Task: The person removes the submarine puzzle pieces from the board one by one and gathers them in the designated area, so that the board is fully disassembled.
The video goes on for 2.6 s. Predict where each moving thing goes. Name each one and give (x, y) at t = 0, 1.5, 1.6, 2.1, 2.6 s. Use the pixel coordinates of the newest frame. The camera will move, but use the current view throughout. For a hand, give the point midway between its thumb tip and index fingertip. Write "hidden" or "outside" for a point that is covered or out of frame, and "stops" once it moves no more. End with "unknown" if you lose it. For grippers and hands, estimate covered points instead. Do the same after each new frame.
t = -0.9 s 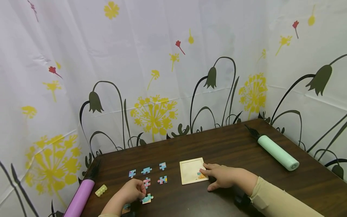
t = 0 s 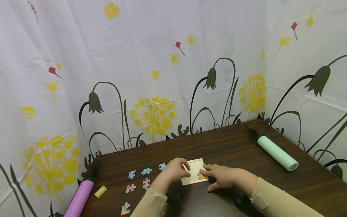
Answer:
orange and blue corner puzzle piece: (201, 175) (202, 175) (201, 175) (185, 168) (163, 179)
left hand: (182, 172) (193, 171) (192, 170) (176, 162) (155, 172)

